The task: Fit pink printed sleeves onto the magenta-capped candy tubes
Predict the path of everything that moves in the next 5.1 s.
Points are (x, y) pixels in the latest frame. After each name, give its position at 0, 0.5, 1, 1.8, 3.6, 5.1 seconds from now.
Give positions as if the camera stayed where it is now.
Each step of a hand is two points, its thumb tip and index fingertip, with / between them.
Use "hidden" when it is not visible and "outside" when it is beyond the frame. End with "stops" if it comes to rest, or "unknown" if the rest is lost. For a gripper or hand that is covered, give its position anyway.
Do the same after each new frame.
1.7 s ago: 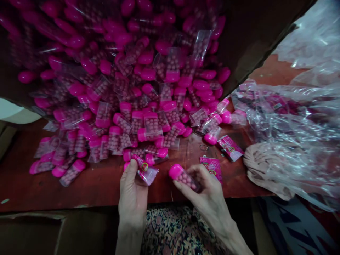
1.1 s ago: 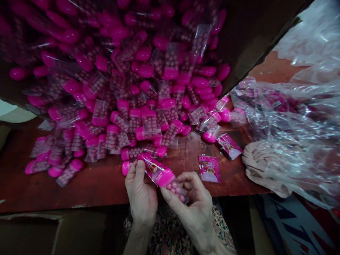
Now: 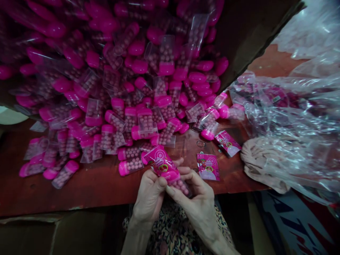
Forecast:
magenta-capped candy tube: (177, 182) (170, 179) (170, 178) (166, 173) hidden hidden
pink printed sleeve: (161, 164) (158, 158) (157, 157) (152, 154) hidden hidden
pink printed sleeve: (208, 167) (208, 167) (208, 167) (208, 167) (208, 163) (191, 164)
left hand: (170, 174)/(179, 166) (166, 164)/(172, 161) (165, 165)/(174, 163) (159, 163)/(169, 159) unknown
right hand: (167, 186)/(173, 181) (168, 193)/(176, 182) (170, 190)/(176, 184) (169, 181)/(173, 178) (214, 164)/(212, 160) (218, 179)/(222, 168)

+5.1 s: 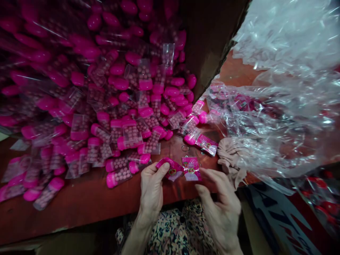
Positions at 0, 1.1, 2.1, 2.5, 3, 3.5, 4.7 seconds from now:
pink printed sleeve: (171, 169) (128, 176) (134, 165) (133, 166) (132, 167) (142, 173) (128, 169)
magenta-capped candy tube: (149, 148) (148, 151) (164, 168) (161, 169) (165, 166) (158, 168) (155, 182)
left hand: (170, 163)/(170, 163) (122, 170)/(123, 174) (125, 161)/(128, 162) (126, 162)/(129, 164) (123, 162)/(127, 163) (142, 168)/(143, 171) (118, 165)/(124, 170)
right hand: (196, 180)/(200, 170) (157, 146)/(156, 145) (173, 173)/(176, 167) (172, 174)/(174, 168) (175, 168)/(174, 161) (154, 178)/(154, 174) (159, 193)/(166, 182)

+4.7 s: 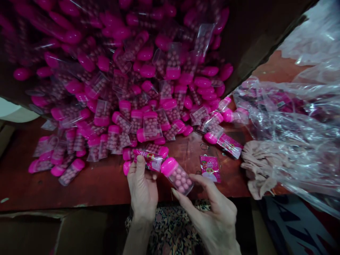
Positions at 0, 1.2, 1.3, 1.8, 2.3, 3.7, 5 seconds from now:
pink printed sleeve: (149, 159) (153, 155) (153, 155) (152, 155) (150, 156) (148, 155) (156, 164)
magenta-capped candy tube: (177, 176) (176, 175) (176, 175) (176, 176) (175, 175) (186, 159) (185, 158)
left hand: (140, 154)/(144, 160) (159, 157)/(162, 154) (157, 156)/(163, 155) (158, 159)/(168, 157) (159, 158)/(169, 157) (150, 156)/(156, 156) (150, 157)/(148, 161)
right hand: (181, 188)/(190, 179) (178, 184)/(184, 180) (180, 185)/(184, 180) (179, 186)/(185, 178) (181, 185)/(184, 178) (188, 168)/(197, 153) (192, 163)/(193, 149)

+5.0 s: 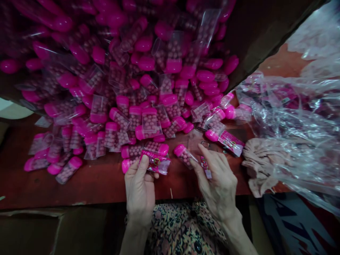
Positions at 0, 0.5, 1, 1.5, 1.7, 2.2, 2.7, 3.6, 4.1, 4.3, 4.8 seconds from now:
pink printed sleeve: (155, 162) (154, 161) (154, 160) (155, 161) (154, 162) (161, 165) (167, 163) (172, 166) (175, 168) (174, 168) (181, 163)
magenta-capped candy tube: (185, 157) (190, 161) (181, 173) (185, 169) (184, 162) (179, 155) stops
left hand: (148, 155)/(147, 159) (145, 154)/(145, 157) (147, 154)/(147, 156) (146, 155)/(146, 157) (146, 155)/(146, 157) (159, 158)/(156, 161) (164, 160)/(155, 159) (165, 162)/(156, 163) (172, 171)/(170, 166) (171, 169)/(168, 170) (176, 172)/(167, 162)
right hand: (193, 161)/(194, 147) (191, 169)/(196, 159) (184, 179)/(189, 169) (186, 176)/(193, 166) (185, 169)/(188, 159) (176, 174)/(178, 175) (180, 168)/(182, 170) (183, 168)/(182, 167) (186, 168)/(179, 177) (189, 167)/(177, 175) (187, 166)/(176, 167)

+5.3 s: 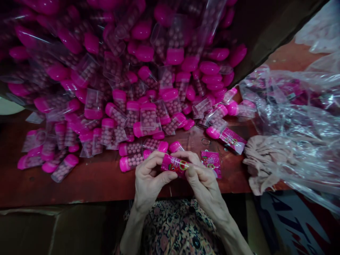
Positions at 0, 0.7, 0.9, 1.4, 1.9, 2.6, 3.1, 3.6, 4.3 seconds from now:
pink printed sleeve: (176, 166) (160, 163) (157, 163) (150, 160) (156, 163) (158, 158) (155, 157) (157, 157) (169, 161)
magenta-capped candy tube: (178, 149) (178, 149) (180, 156) (192, 161) (184, 171) (181, 168) (179, 172) (178, 180) (177, 175)
left hand: (175, 170)/(173, 166) (156, 157)/(156, 156) (152, 157)/(151, 156) (145, 158)/(143, 157) (153, 160)/(152, 156) (160, 160)/(145, 149) (163, 162)/(156, 147) (168, 167)/(168, 155) (177, 168)/(176, 169)
right hand: (186, 166)/(170, 169) (190, 163)/(189, 153) (183, 164)/(187, 153) (193, 173)/(195, 159) (188, 183)/(187, 168) (185, 179)/(185, 166) (180, 182)/(183, 168) (183, 186)/(185, 176) (174, 184)/(185, 167)

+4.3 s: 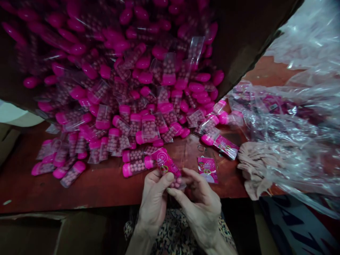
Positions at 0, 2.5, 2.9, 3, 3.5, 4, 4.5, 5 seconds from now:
pink printed sleeve: (207, 169) (207, 169) (207, 169) (207, 169) (207, 165) (196, 171) (191, 174) (185, 173)
beige cloth: (256, 167) (263, 159) (261, 159) (262, 158) (259, 167) stops
left hand: (173, 170)/(173, 171) (251, 183)/(259, 174) (239, 180)/(250, 178) (231, 181)/(242, 183) (190, 170)/(195, 168) (198, 167)/(200, 173) (191, 169)/(192, 175) (185, 167)/(180, 173)
right hand: (172, 186)/(181, 169) (271, 175)/(259, 177) (260, 174)/(257, 174) (258, 176)/(261, 172) (210, 167)/(207, 165) (199, 178)/(203, 164) (196, 178)/(195, 188) (190, 179)/(186, 172)

